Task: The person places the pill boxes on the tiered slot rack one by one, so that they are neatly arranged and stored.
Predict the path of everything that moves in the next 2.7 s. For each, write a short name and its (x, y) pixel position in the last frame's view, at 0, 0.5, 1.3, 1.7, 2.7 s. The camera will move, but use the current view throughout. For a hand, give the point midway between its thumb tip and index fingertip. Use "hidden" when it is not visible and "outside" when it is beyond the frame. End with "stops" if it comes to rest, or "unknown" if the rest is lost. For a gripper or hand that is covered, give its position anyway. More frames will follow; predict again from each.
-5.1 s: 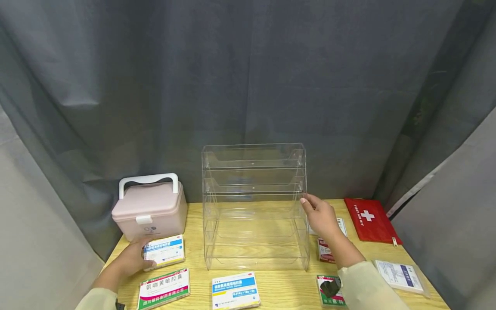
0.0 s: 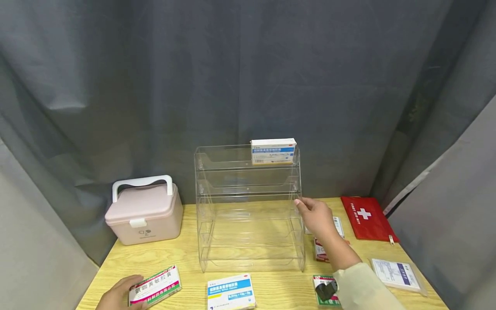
white, red and green pill box: (155, 288) (153, 288) (153, 281) (182, 208) hidden
left hand: (158, 288) (152, 288) (147, 274) (169, 212) unknown

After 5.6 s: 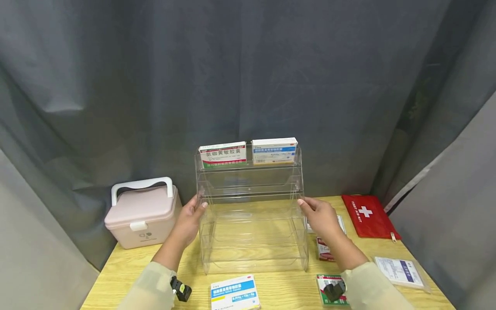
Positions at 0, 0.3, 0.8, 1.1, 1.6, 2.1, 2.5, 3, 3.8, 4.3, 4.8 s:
white and blue pill box: (234, 294) (234, 294) (234, 294) (234, 294) (233, 294) (232, 295) (232, 295) (233, 297) (253, 201) (233, 173) (221, 179)
right hand: (307, 197) (312, 205) (264, 274) (256, 291) (252, 294) (253, 290) (255, 289) (253, 290) (279, 199) (258, 168) (246, 171)

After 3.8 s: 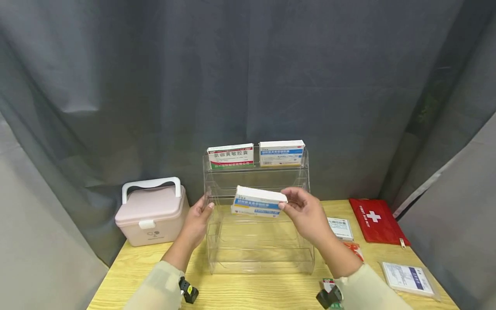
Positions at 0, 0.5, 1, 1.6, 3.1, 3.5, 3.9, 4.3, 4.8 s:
white and blue pill box: (259, 202) (240, 174) (228, 180) stops
white, red and green pill box: (330, 288) (330, 288) (330, 288) (330, 288) (330, 288) (350, 303) (326, 301) (324, 298) (326, 284)
right hand: (285, 200) (265, 170) (253, 172) (253, 171) (367, 276) (359, 291) (339, 290) (339, 290) (347, 265)

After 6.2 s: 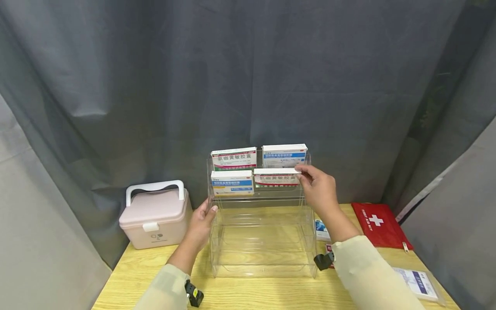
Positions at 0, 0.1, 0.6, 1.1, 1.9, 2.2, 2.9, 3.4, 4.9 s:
red and orange pill box: (329, 251) (329, 251) (329, 251) (329, 251) (329, 251) (329, 251) (354, 257) (350, 262) (337, 219)
right hand: (303, 171) (302, 172) (300, 176) (304, 177) (363, 217) (366, 233) (359, 251) (356, 256) (354, 213)

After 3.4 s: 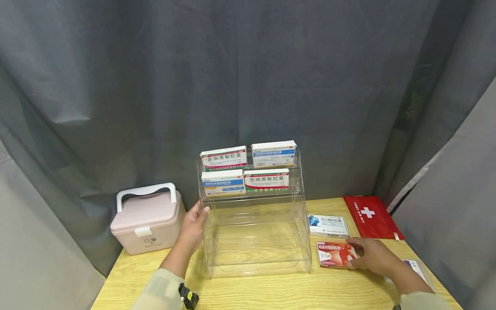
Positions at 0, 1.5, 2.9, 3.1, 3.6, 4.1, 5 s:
red and orange pill box: (338, 256) (324, 213) (231, 209) stops
right hand: (349, 249) (344, 207) (253, 202) (254, 201) (277, 197) (336, 213) (335, 221)

